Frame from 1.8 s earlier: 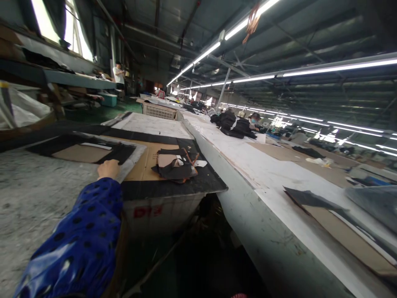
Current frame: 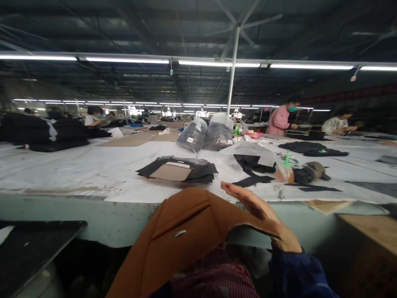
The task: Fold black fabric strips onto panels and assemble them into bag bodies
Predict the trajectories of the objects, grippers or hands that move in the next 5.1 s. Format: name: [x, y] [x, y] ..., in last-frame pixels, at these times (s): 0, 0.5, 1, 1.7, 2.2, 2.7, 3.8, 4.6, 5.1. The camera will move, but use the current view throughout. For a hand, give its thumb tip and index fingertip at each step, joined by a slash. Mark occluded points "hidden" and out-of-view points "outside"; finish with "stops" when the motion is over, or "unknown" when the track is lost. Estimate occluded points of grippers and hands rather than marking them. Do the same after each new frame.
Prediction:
black and brown bag body with tan pocket: [183, 232] [209, 239] [221, 252] [235, 262] [234, 263] [237, 263] [233, 256] [224, 266] [227, 267]
right hand: [268, 219]/[226, 187] [237, 189]/[232, 195] [239, 205]/[237, 209] [222, 213]/[207, 195] [219, 208]/[213, 204] [214, 203]/[214, 209] [230, 184]/[218, 198] [215, 224]/[207, 208] [216, 229]/[209, 206]

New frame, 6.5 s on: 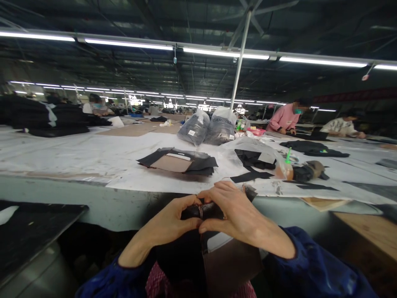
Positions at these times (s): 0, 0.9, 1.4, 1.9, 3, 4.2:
black and brown bag body with tan pocket: [211, 252] [207, 251] [209, 247] [210, 247] [214, 244] [210, 241]
left hand: [203, 222]/[204, 216] [198, 215]/[200, 223] [206, 216]/[204, 220] [197, 216]/[206, 219] [200, 215]/[200, 223] [197, 201]/[200, 204]
right hand: [197, 232]/[199, 203] [200, 224]/[195, 204] [204, 216]/[198, 207] [204, 207]/[200, 208] [209, 215]/[203, 209] [198, 221]/[194, 209]

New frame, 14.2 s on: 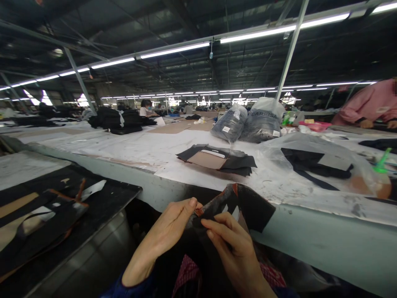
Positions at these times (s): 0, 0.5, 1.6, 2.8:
left hand: [199, 197]/[208, 212] [202, 198]/[208, 213] [206, 219]/[210, 219] [197, 217]/[199, 211]
right hand: [211, 231]/[200, 224] [212, 230]/[200, 222] [210, 231]/[197, 222] [200, 218]/[192, 207]

